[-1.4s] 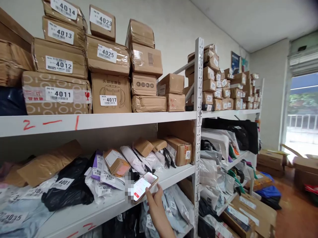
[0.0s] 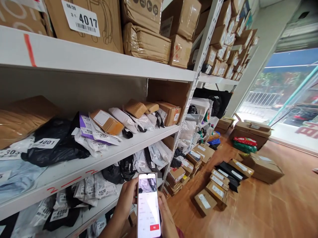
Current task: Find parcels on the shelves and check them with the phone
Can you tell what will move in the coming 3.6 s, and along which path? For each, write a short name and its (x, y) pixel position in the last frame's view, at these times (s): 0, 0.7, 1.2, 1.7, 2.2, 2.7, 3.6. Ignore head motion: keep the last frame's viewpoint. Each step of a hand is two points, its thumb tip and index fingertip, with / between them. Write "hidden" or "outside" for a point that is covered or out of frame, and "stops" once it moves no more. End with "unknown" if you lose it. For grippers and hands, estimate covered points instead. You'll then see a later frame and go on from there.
smartphone: (148, 206) (151, 211) (149, 214) (148, 217) (149, 219) (147, 219) (146, 217)
left hand: (140, 175)/(144, 186) (145, 212)/(145, 190) (142, 220)/(138, 199) (141, 230)/(132, 203) outside/(138, 205) (138, 237)/(136, 203) (136, 230)/(135, 201)
right hand: (159, 197)/(150, 196) (165, 201)/(154, 195) (163, 205)/(153, 194) outside/(153, 195) (156, 201)/(149, 199) (159, 197)/(148, 202) (152, 200)/(145, 202)

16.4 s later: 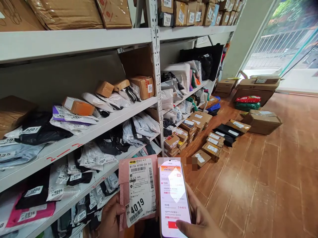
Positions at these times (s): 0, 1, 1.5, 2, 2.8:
smartphone: (174, 198) (174, 197) (178, 194) (180, 195) (180, 208)
pink mailer labeled 4019: (139, 190) (139, 187) (137, 190) (135, 193) (162, 181)
right hand: (176, 223)/(173, 175) (176, 219)/(171, 175) (182, 221)/(175, 173) (191, 221)/(179, 173) (195, 196)/(179, 180)

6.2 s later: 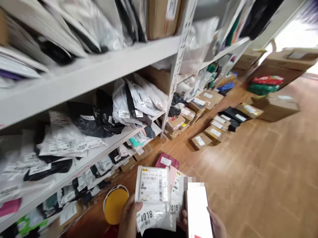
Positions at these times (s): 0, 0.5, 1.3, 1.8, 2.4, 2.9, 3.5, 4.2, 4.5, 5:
smartphone: (199, 212) hidden hidden hidden outside outside outside outside outside outside
pink mailer labeled 4019: (176, 193) outside hidden hidden (176, 221) (166, 205) (168, 198) (170, 202) (180, 221) outside
white mailer labeled 4018: (153, 200) outside outside outside (131, 224) (129, 194) (138, 186) (141, 190) (149, 201) (207, 222)
left hand: (140, 199)/(142, 194) outside unknown

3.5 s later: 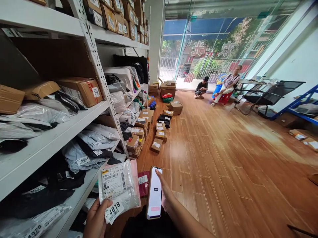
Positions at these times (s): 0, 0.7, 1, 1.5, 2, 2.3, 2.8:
smartphone: (155, 192) (155, 195) (158, 199) (176, 188) (216, 158) (230, 151) (232, 135)
pink mailer labeled 4019: (134, 182) (137, 183) (143, 186) (163, 172) (198, 145) (213, 139) (220, 126)
white mailer labeled 4018: (117, 190) (121, 191) (126, 191) (150, 175) (189, 148) (204, 139) (212, 126)
left hand: (115, 199)/(111, 187) (116, 200)/(113, 187) (121, 197)/(120, 186) (147, 180)/(142, 174) (189, 150)/(181, 147) (206, 141)/(199, 140) (211, 126)/(207, 127)
right hand: (154, 168)/(149, 178) (159, 178)/(155, 177) (163, 182)/(159, 180) (180, 172)/(177, 174) (218, 147)/(211, 149) (231, 140)/(224, 144) (238, 126)/(226, 130)

